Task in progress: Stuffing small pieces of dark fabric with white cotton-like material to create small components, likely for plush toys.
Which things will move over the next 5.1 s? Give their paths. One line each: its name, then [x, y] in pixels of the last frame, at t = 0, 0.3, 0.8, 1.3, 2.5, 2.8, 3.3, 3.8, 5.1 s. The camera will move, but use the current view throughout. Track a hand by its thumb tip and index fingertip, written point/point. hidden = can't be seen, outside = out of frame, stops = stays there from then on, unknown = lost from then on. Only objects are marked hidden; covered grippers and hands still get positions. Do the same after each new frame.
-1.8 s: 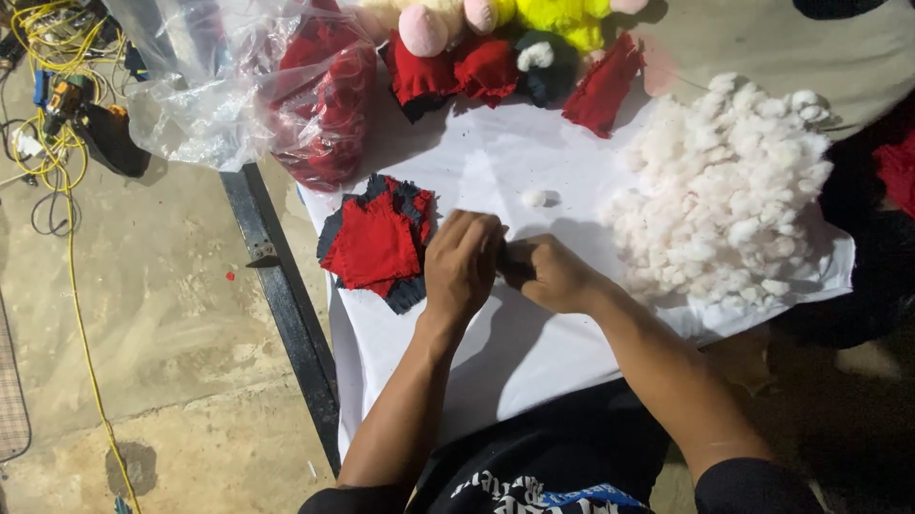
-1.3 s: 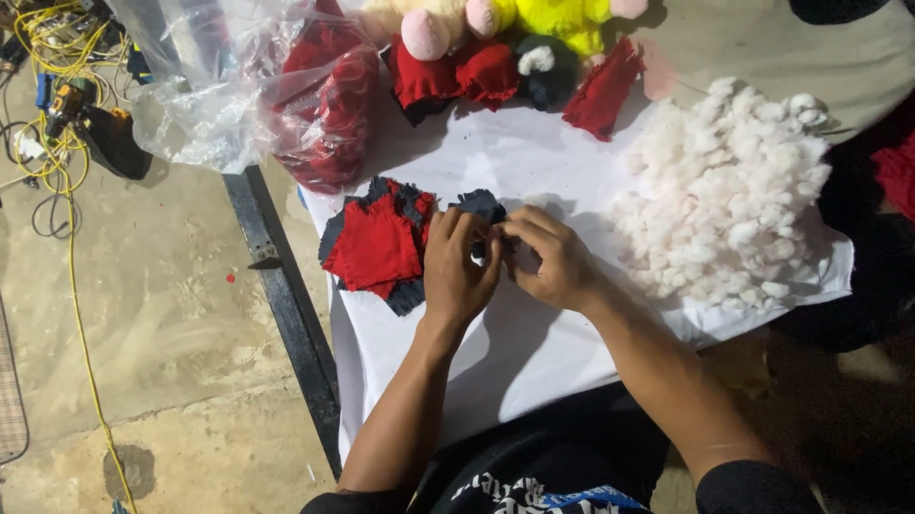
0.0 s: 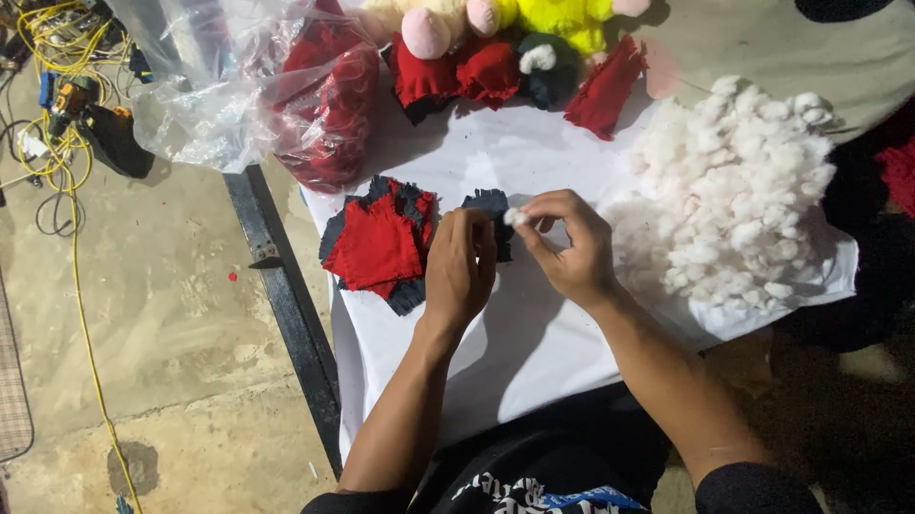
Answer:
dark fabric pouch: [490, 218] [489, 216] [496, 222] [507, 226] [491, 216] [495, 222] stops
right hand: [517, 221]/[527, 212] [514, 236]/[522, 240] [501, 242]/[515, 247] [503, 239]/[520, 232] [511, 255]/[509, 242] [513, 246]/[508, 228] [579, 225]/[584, 199] [612, 221]/[602, 212] [604, 238]/[600, 240]

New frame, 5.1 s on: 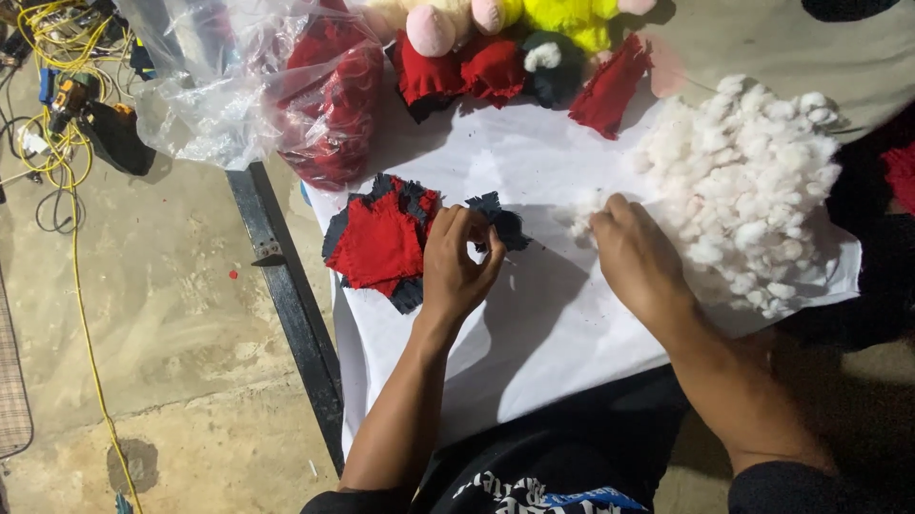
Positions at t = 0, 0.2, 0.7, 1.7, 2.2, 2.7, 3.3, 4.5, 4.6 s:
dark fabric pouch: [499, 224] [500, 225] [500, 224] [488, 211] [488, 211] [495, 226] [487, 232] [500, 250] [503, 248]
left hand: [497, 232]/[490, 238] [496, 233]/[492, 237] [492, 231]/[485, 240] [497, 230]/[491, 235] [498, 232]/[490, 234] [490, 229]/[487, 235] [470, 216]/[475, 211] [479, 223]/[495, 223] [479, 221]/[498, 220]
right hand: [607, 236]/[603, 239] [619, 249]/[610, 246] [627, 218]/[616, 201] [511, 242]/[506, 229] [509, 226]/[501, 224] [508, 240]/[507, 237] [511, 246]/[505, 232] [490, 253]/[503, 260] [492, 254]/[508, 262]

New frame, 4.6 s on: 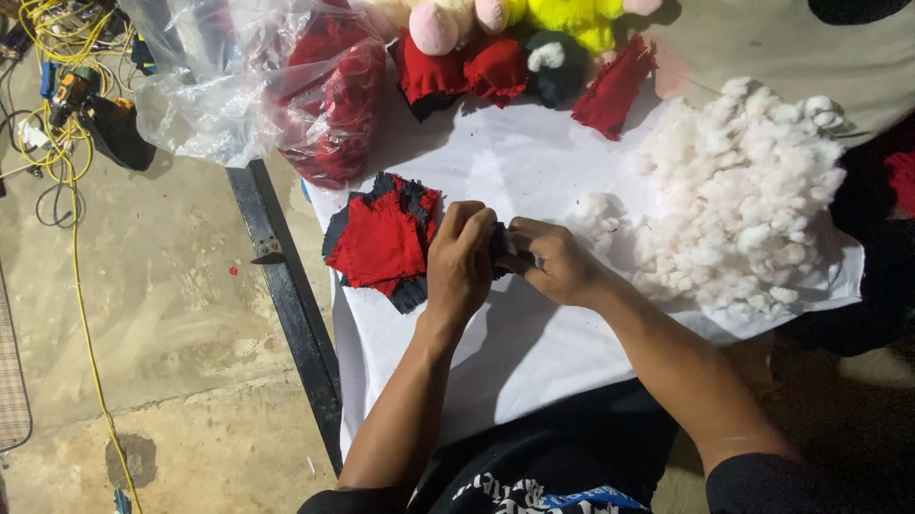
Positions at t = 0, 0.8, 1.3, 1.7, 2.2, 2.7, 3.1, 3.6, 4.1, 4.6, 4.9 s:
white stuffing clump: [599, 218] [599, 218] [599, 218] [599, 218] [599, 218] [591, 223] [585, 226] [573, 216] [575, 208] [563, 204] [568, 203]
right hand: [492, 255]/[509, 264] [519, 242]/[519, 231] [494, 272]/[512, 255] [493, 280]/[507, 256] [503, 247]/[504, 233] [546, 212]/[544, 212] [574, 233]/[582, 215] [584, 222]/[582, 208] [590, 208]/[585, 199] [576, 221]/[573, 216] [582, 225]/[565, 208]

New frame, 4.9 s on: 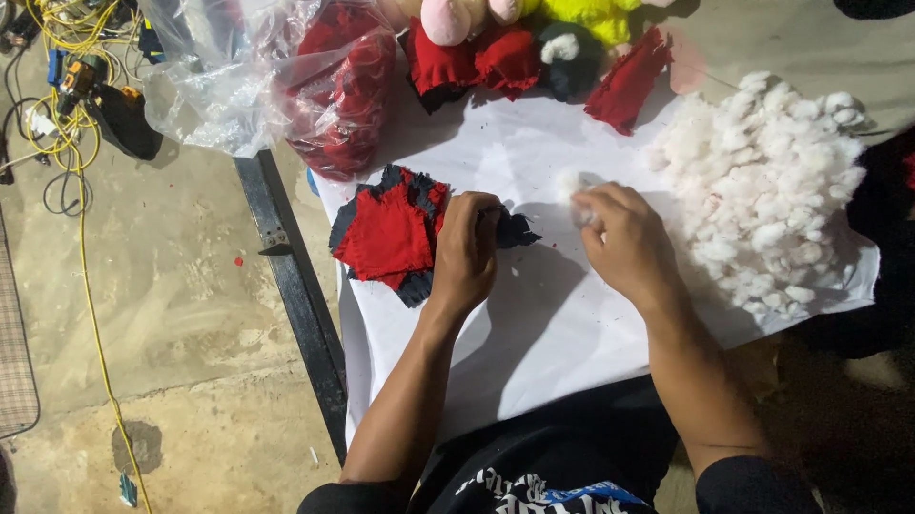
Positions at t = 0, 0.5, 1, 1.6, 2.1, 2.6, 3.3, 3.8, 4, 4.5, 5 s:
dark fabric pouch: [513, 228] [515, 229] [514, 239] [521, 241] [518, 243] [523, 244] [519, 243] [505, 236] [505, 229] [512, 230] [512, 230]
white stuffing tuft: [585, 216] [561, 221] [524, 228] hidden hidden hidden hidden hidden hidden hidden hidden
left hand: [486, 215]/[502, 212] [488, 213]/[504, 210] [493, 216]/[509, 213] [491, 214]/[507, 214] [499, 218]/[517, 219] [494, 215]/[509, 211] [490, 216]/[504, 212] [516, 219]/[497, 210] [518, 225]/[496, 239] [504, 225]/[498, 236] [502, 224]/[498, 233]
right hand: [594, 220]/[577, 203] [569, 225]/[574, 226] [521, 237]/[526, 233] [515, 253]/[512, 232] [538, 252]/[533, 264] [511, 273]/[530, 245] [513, 262]/[522, 258] [516, 255]/[521, 256] [515, 255]/[522, 242] [559, 213]/[578, 165] [576, 215]/[562, 195]

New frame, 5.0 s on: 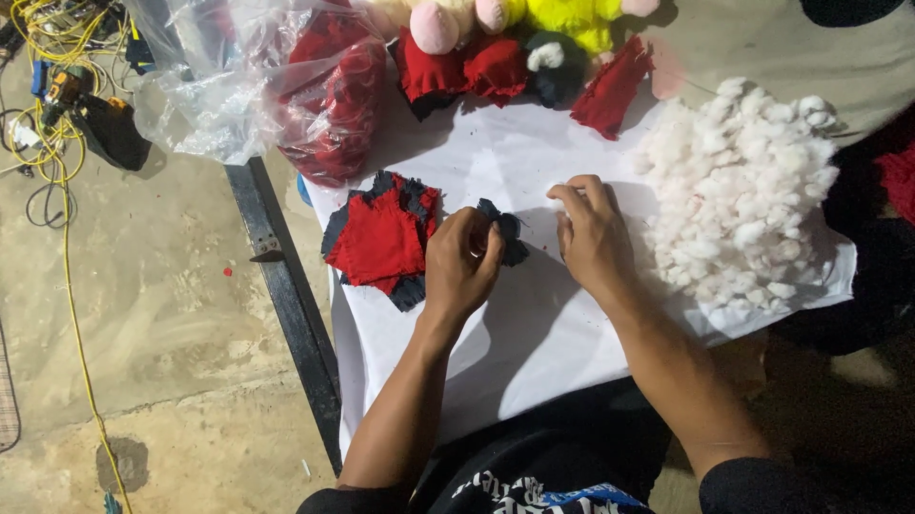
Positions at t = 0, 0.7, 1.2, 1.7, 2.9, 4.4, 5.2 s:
white stuffing clump: [576, 208] [572, 220] [582, 210] [595, 197] [522, 229] stops
left hand: [494, 226]/[490, 236] [493, 226]/[491, 235] [494, 227]/[495, 233] [497, 226]/[495, 235] [509, 231]/[506, 235] [514, 235]/[510, 238] [500, 219]/[496, 228]
right hand: [565, 218]/[551, 198] [567, 214]/[573, 214] [590, 202]/[592, 187] [595, 194]/[590, 187] [534, 241]/[525, 244] [524, 231]/[524, 228] [549, 254]/[535, 197]

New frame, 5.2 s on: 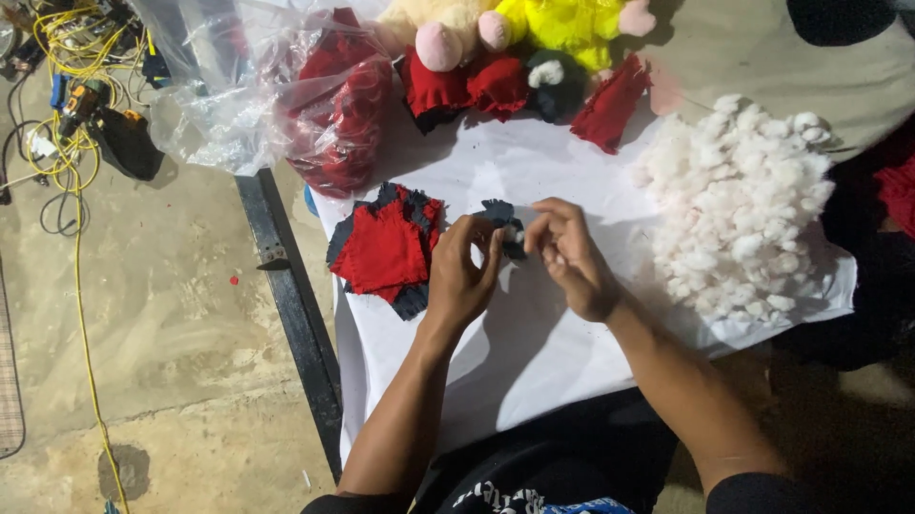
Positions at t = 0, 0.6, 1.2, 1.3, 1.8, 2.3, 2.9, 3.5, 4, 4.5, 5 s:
dark fabric pouch: [503, 228] [506, 229] [510, 229] [508, 229] [505, 227] [501, 244] [500, 245] [504, 254] [513, 264] stops
left hand: [500, 230]/[497, 238] [510, 238]/[507, 243] [512, 236]/[507, 243] [508, 235]/[506, 244] [502, 232]/[501, 233] [484, 223]/[488, 222] [485, 225]/[490, 227] [477, 229]/[486, 227] [490, 233]/[501, 232] stops
right hand: [549, 264]/[536, 208] [536, 236]/[552, 230] [518, 239]/[529, 229] [520, 238]/[532, 229] [511, 249]/[515, 240] [525, 246]/[515, 241] [528, 243]/[515, 250] [536, 232]/[551, 234] [527, 245]/[537, 233] [507, 272]/[519, 260] [510, 277]/[521, 268]

